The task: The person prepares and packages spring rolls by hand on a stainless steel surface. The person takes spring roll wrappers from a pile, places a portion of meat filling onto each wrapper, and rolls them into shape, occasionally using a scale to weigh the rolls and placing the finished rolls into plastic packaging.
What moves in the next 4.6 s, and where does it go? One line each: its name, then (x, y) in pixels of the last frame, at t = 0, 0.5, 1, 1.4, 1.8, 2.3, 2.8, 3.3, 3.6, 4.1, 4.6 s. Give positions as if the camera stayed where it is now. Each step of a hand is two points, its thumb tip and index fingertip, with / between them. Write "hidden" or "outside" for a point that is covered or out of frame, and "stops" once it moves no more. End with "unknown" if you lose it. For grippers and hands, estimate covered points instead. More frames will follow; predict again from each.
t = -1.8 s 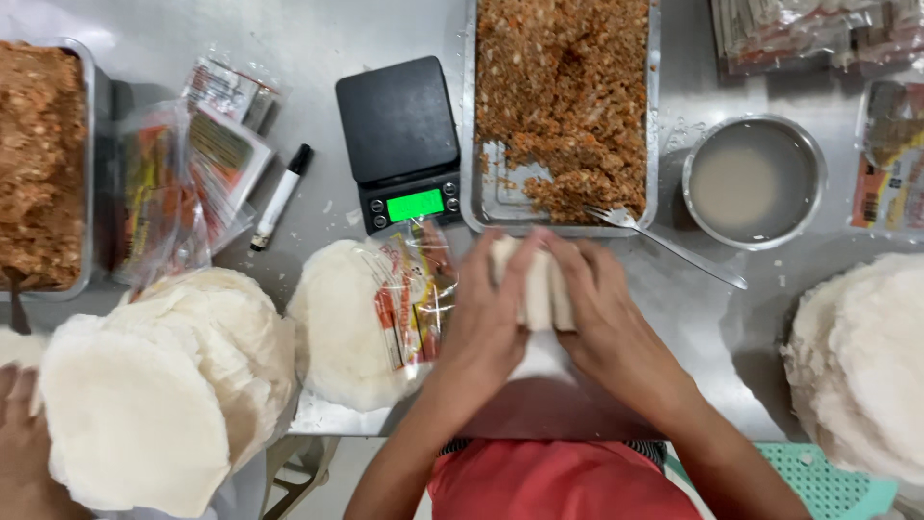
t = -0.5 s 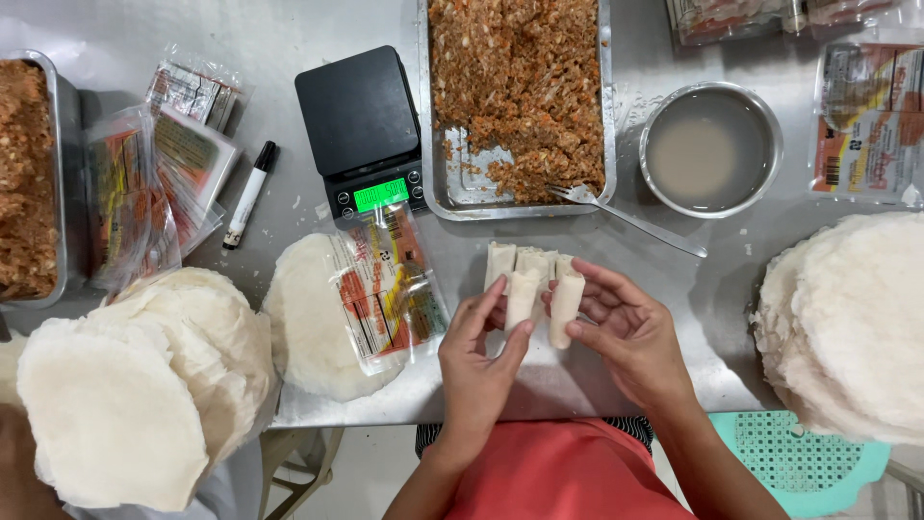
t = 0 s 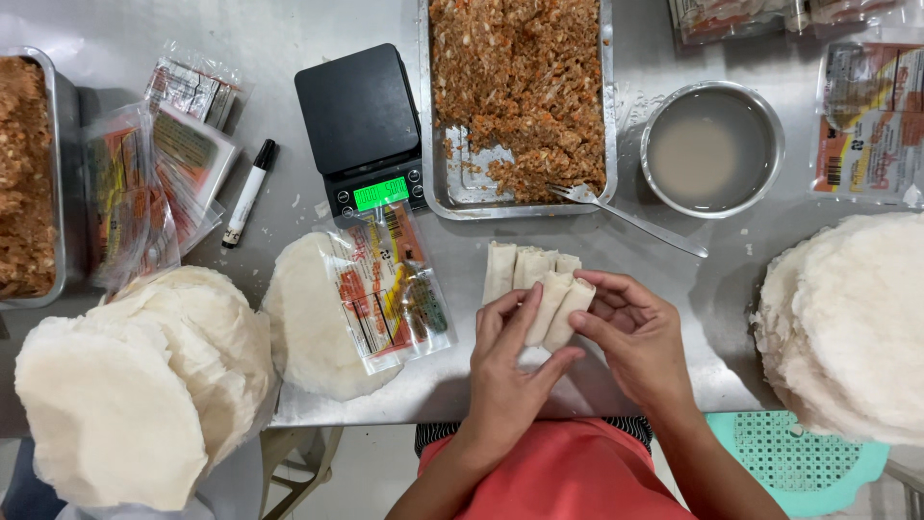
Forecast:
bunch of spring rolls: (560, 311) (625, 309) (586, 309) (598, 308) (563, 300) (591, 308) (604, 310) (605, 305) (588, 311) (509, 322) (494, 365)
left hand: (573, 347)/(536, 286) (543, 306)/(523, 259) (548, 322)/(539, 276) (504, 294)/(493, 257) (510, 309)/(499, 267) (526, 297)/(513, 258) (554, 315)/(560, 282) (551, 305)/(539, 265) (551, 305)/(539, 266) (501, 322)/(480, 286) (491, 370)/(471, 327)
right hand: (573, 321)/(582, 277) (601, 292)/(605, 257) (560, 295)/(562, 255) (559, 297)/(562, 258) (543, 285)/(548, 250) (570, 293)/(577, 261) (589, 297)/(599, 268) (606, 303)/(616, 277) (582, 325)/(596, 300) (538, 354)/(541, 277) (518, 382)/(505, 334)

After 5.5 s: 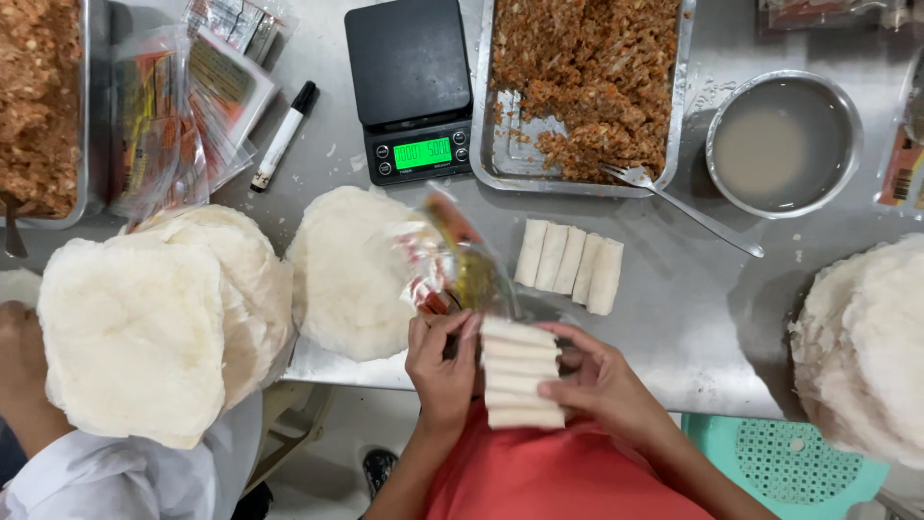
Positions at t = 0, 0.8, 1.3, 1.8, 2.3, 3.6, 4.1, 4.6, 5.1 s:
bunch of spring rolls: (521, 373) (525, 336) (504, 325) (501, 326) (505, 319) (491, 316) (486, 321) (467, 331) (447, 290)
printed clear plastic bag: (452, 264) (426, 275) (404, 294) (399, 328) (396, 272) (392, 291) (400, 302) (406, 313) (422, 275)
left hand: (475, 322)/(469, 310) (502, 354)/(479, 302) (488, 340)/(449, 280) (491, 366)/(482, 334) (458, 333)/(435, 295) (448, 352)/(437, 348) (484, 326)/(444, 267) (482, 340)/(402, 281) (495, 345)/(476, 298)
right hand: (538, 394)/(533, 331) (540, 356)/(554, 302) (526, 342)/(539, 286) (516, 340)/(526, 290) (523, 338)/(533, 290) (512, 325)/(524, 279) (505, 344)/(517, 284) (487, 337)/(491, 285) (486, 328)/(481, 275)

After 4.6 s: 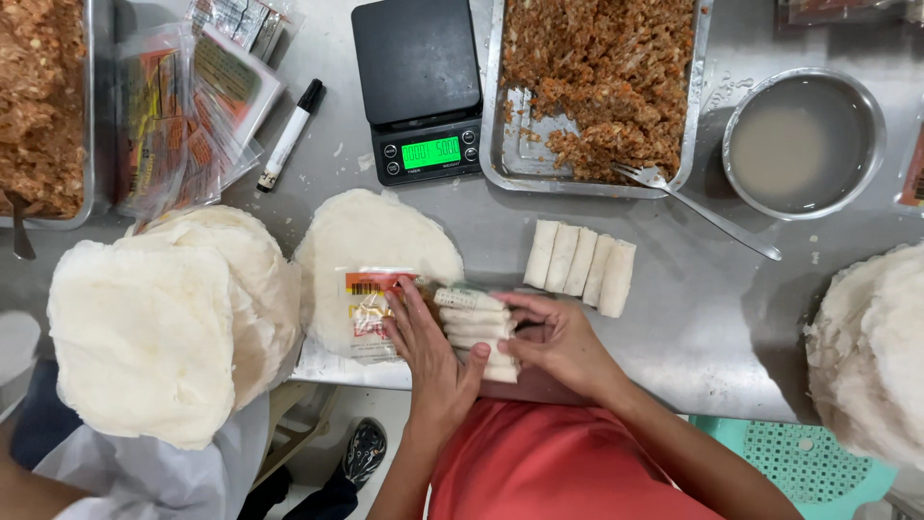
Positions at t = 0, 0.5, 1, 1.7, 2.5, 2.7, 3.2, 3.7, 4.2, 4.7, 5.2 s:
bunch of spring rolls: (476, 334) (457, 292) (429, 288) (439, 329) (409, 269) stops
bunch of spring rolls: (580, 264) (580, 264) (580, 264) (580, 264) (581, 261) (595, 263) (613, 271) (647, 282) (631, 292) (654, 301) (650, 293)
printed clear plastic bag: (416, 316) (431, 277) (444, 287) (478, 341) (436, 283) stops
left hand: (493, 344)/(411, 283) (505, 348)/(487, 301) (502, 320)/(505, 315) (415, 276)/(411, 266) (539, 267)/(530, 220) (551, 279)/(539, 233) (630, 313)/(606, 254) (573, 270)/(563, 228) (593, 303)/(587, 255) (611, 305)/(626, 270) (604, 293)/(599, 243)
right hand: (498, 340)/(501, 286) (497, 331)/(491, 277) (492, 341)/(479, 305) (507, 359)/(480, 304) (625, 286)/(638, 238) (631, 295)/(649, 235) (623, 298)/(639, 252) (640, 269)/(637, 236) (616, 272)/(618, 234) (632, 282)/(639, 248) (630, 275)/(643, 251)

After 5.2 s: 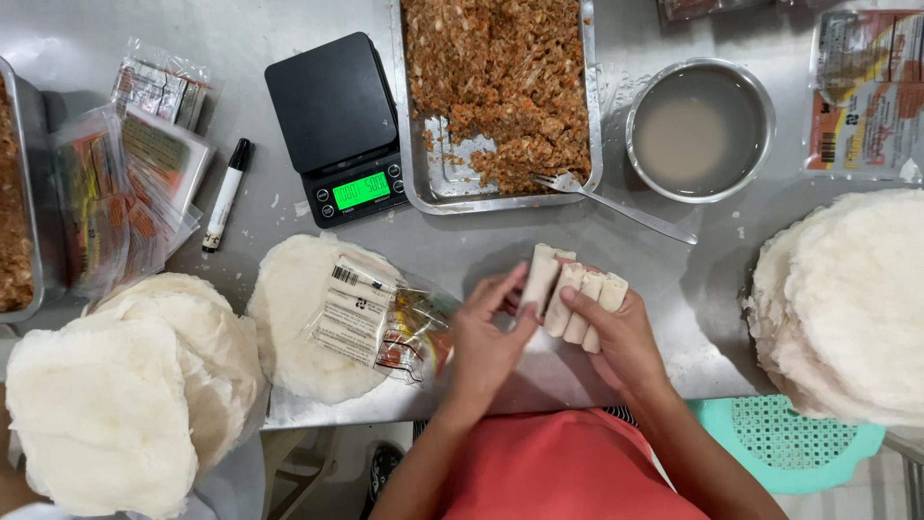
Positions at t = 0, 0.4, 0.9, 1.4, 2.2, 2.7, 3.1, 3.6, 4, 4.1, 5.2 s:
bunch of spring rolls: (575, 300) (583, 304) (607, 304) (606, 303) (604, 307) (553, 331) (510, 369) (486, 373) (485, 340) (466, 348) (418, 318)
printed clear plastic bag: (385, 319) (385, 319) (385, 319) (385, 319) (385, 319) (385, 319) (385, 319) (387, 321) (409, 315) (417, 325) (401, 308)
left hand: (535, 307)/(521, 260) (556, 316)/(541, 274) (531, 287)/(527, 249) (559, 304)/(548, 262) (560, 302)/(552, 267) (517, 319)/(505, 276) (527, 377)/(494, 331) (441, 373)/(435, 356) (460, 384)/(417, 362) (443, 346)/(396, 294) (467, 332)/(459, 298)
right hand: (546, 289)/(560, 262) (555, 297)/(573, 277) (577, 291)/(597, 279) (585, 294)/(606, 292) (591, 303)/(612, 317) (539, 338)/(537, 337) (546, 377)/(540, 326) (509, 389)/(504, 332) (501, 357)/(518, 306) (485, 361)/(496, 300) (488, 331)/(472, 305)

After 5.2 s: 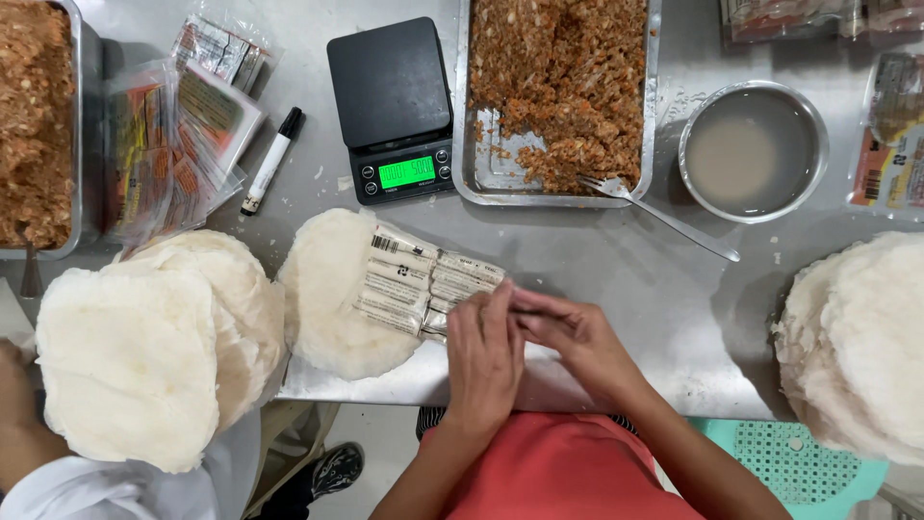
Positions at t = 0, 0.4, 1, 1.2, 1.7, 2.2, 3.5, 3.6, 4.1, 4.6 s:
bunch of spring rolls: (396, 279) (405, 281) (818, 45) hidden hidden hidden hidden hidden hidden hidden
bunch of spring rolls: (463, 298) (472, 310) outside hidden hidden hidden hidden hidden hidden hidden
printed clear plastic bag: (436, 290) (445, 297) (901, 75) hidden hidden hidden hidden hidden hidden hidden
small stack of round wrappers: (352, 293) (352, 293) (352, 293) (352, 293) (352, 293) (361, 294) (478, 303) (470, 307) (508, 334) (564, 291)
left hand: (504, 320)/(503, 284) (467, 314)/(435, 274) (440, 300)/(433, 272) (442, 304)/(438, 277) (427, 336)/(420, 322) (431, 313)/(432, 311) (474, 321)/(471, 326) (489, 319)/(481, 316) (449, 304)/(454, 301) (341, 299)/(328, 299)
right hand: (525, 321)/(510, 295) (502, 333)/(491, 340) outside outside outside (513, 325)/(501, 308) (541, 329)/(533, 269) (534, 330)/(525, 290) (545, 305)/(543, 290) (647, 268)/(646, 257)

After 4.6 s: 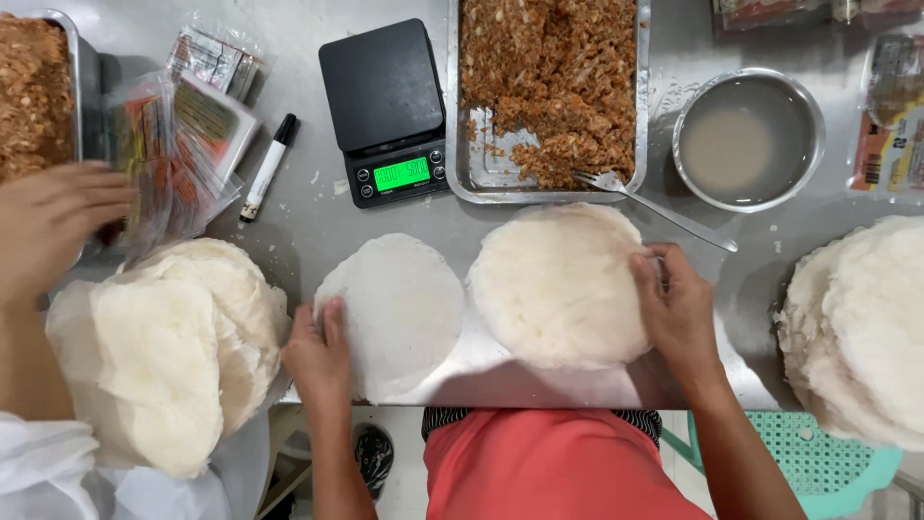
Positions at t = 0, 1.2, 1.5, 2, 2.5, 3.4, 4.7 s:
small stack of round wrappers: (562, 286) (584, 276) (584, 277) (589, 276) (605, 276) (613, 277) (600, 275)
left hand: (340, 301)/(327, 301) (568, 342)/(586, 317) (600, 379)/(615, 338) (599, 374)/(615, 342) (618, 361)/(628, 345) (623, 357)/(639, 340) (616, 338)/(623, 335)
right hand: (643, 260)/(643, 249) (623, 353)/(635, 313) (605, 368)/(623, 348) (600, 369)/(628, 324) (621, 365)/(651, 329) (633, 363)/(673, 326) (629, 346)/(648, 296)

